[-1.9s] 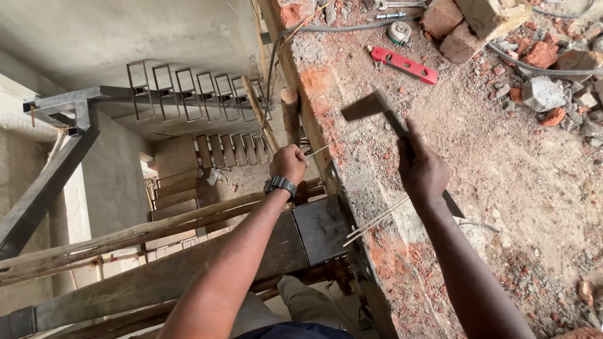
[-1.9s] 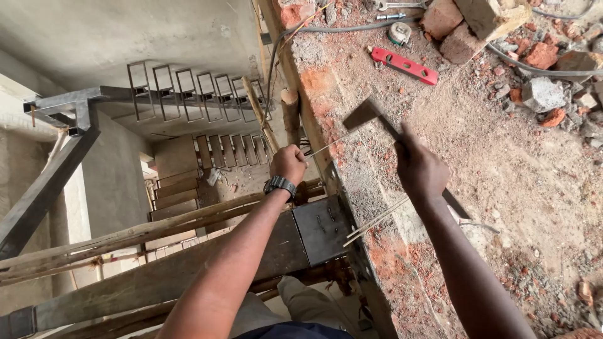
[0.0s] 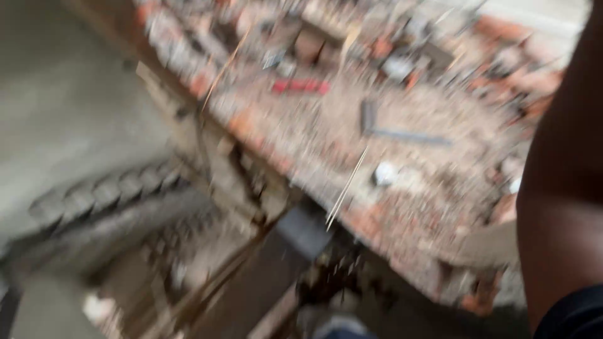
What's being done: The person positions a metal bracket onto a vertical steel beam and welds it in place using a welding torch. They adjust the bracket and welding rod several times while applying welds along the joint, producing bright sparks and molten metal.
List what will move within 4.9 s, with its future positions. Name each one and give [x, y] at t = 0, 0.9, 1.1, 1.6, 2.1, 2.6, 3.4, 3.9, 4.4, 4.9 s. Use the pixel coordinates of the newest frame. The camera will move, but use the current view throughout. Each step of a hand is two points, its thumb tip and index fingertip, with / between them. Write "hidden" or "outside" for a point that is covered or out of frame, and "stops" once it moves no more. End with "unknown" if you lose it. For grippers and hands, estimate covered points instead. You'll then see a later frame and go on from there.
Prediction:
thin metal filler rod: hidden [335, 321] [333, 314] [331, 311] [327, 302] [315, 295] stops
left hand: [177, 325]/[181, 320] [343, 328]/[335, 319] [337, 314]/[333, 313] [332, 308]/[333, 305] [335, 305]/[336, 307] [327, 309]/[328, 307] stops
right hand: [491, 34]/[473, 39] [363, 290]/[366, 264] [360, 295]/[359, 270] [350, 302]/[354, 273] [340, 296]/[343, 278] [315, 300]/[319, 293] stops

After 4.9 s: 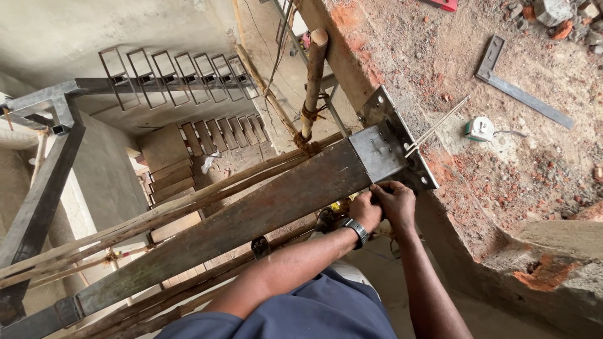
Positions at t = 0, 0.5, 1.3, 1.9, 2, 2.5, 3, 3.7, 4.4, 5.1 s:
thin metal filler rod: [374, 186] [375, 188] [374, 184] [374, 183] [374, 183] [372, 183] [372, 182] [374, 180] [373, 182] [384, 209]
right hand: [373, 187]/[377, 186] [374, 190]/[377, 189] [374, 187]/[380, 186] [374, 185]/[379, 184] [374, 186]/[380, 184] [372, 183]/[378, 182] [372, 182]/[377, 180] [376, 181]/[380, 179] [372, 183]/[377, 181] [478, 6]/outside

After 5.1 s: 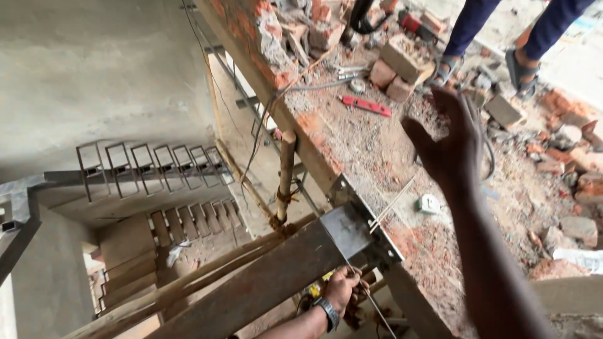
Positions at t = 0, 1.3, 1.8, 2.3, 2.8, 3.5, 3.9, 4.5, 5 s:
thin metal filler rod: [362, 282] hidden hidden hidden [282, 161] [284, 172] [300, 170] [344, 241] [368, 282]
black welding electrode holder with cable: [364, 13] hidden [491, 215] [477, 215] [389, 234] [367, 236] [366, 235] [405, 238] [440, 204]
coated welding electrode: [393, 201] [393, 201] [382, 192] [354, 191] [301, 189] [279, 205] [277, 199] [344, 186] [405, 140]
left hand: [358, 274]/[360, 273] [344, 205]/[345, 206] [380, 196]/[371, 188] [377, 184]/[371, 184] [291, 184]/[281, 187] [284, 200]/[275, 200] [288, 198]/[285, 196] [269, 197]/[272, 186] [369, 278]/[371, 279]

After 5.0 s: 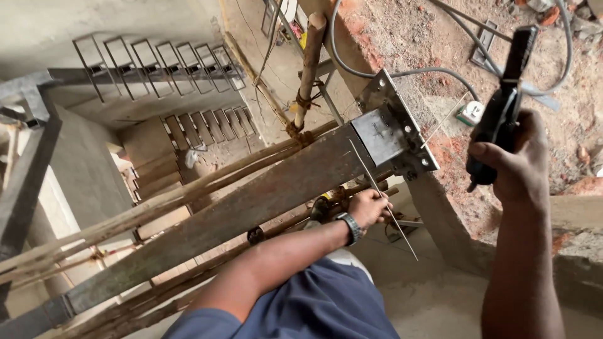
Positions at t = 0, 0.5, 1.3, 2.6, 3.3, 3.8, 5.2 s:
thin metal filler rod: [383, 200] [390, 191] [387, 187] [389, 186] [390, 181] stops
black welding electrode holder with cable: [502, 108] [473, 113] [449, 136] [481, 156] [533, 166] [530, 161] [537, 172]
coated welding electrode: [471, 19] [426, 30] [393, 58] [392, 83] [436, 103] [434, 96] [435, 113]
left hand: [384, 196]/[386, 197] [393, 190]/[395, 196] [391, 186]/[389, 190] [388, 175]/[390, 179] [391, 172]/[391, 179] [393, 177]/[392, 184] [394, 173]/[395, 180]
right hand: [473, 144]/[500, 117] [443, 156]/[463, 128] [424, 179]/[442, 152] [453, 209]/[480, 172] [500, 221]/[533, 191] [501, 219]/[535, 189] [510, 230]/[539, 192]

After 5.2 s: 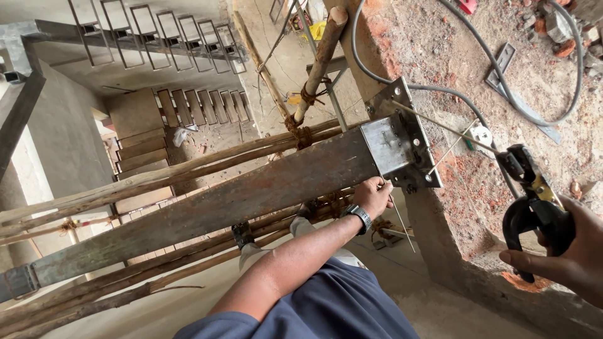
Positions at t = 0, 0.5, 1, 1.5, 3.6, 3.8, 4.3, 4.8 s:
black welding electrode holder with cable: [541, 205] [548, 202] [546, 205] [519, 223] [484, 248] [510, 228] [488, 244] [559, 182]
coated welding electrode: [445, 127] [451, 121] [448, 125] [433, 150] [410, 168] [423, 155] [413, 167] [447, 129]
right hand: [503, 260]/[538, 225] [509, 258]/[540, 221] [508, 263]/[532, 223] [501, 278]/[534, 210] [502, 285]/[508, 221] [514, 276]/[531, 217] [512, 293]/[505, 224] [545, 281]/[536, 239]

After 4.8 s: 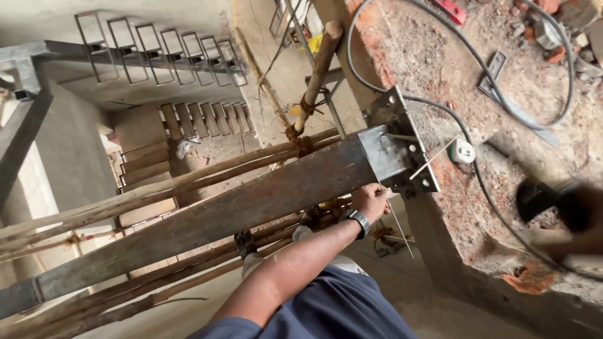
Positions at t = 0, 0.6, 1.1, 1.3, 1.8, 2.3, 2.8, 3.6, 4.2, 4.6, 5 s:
black welding electrode holder with cable: [542, 188] [477, 224] [471, 227] [472, 230] [475, 224] [459, 247] [452, 255] [454, 254] [454, 247] [452, 250] [450, 253]
coated welding electrode: [433, 140] [406, 149] [405, 154] [405, 157] [407, 157] [383, 179] [373, 180] [374, 181] [374, 172] [377, 180] [373, 182]
right hand: [536, 286]/[524, 244] [478, 263]/[514, 242] [470, 265]/[499, 242] [470, 266]/[498, 243] [477, 265]/[507, 243] [467, 290]/[492, 259] [454, 294]/[479, 265] [455, 292]/[478, 263] [454, 288]/[481, 262] [454, 289]/[481, 264] [455, 291]/[475, 262]

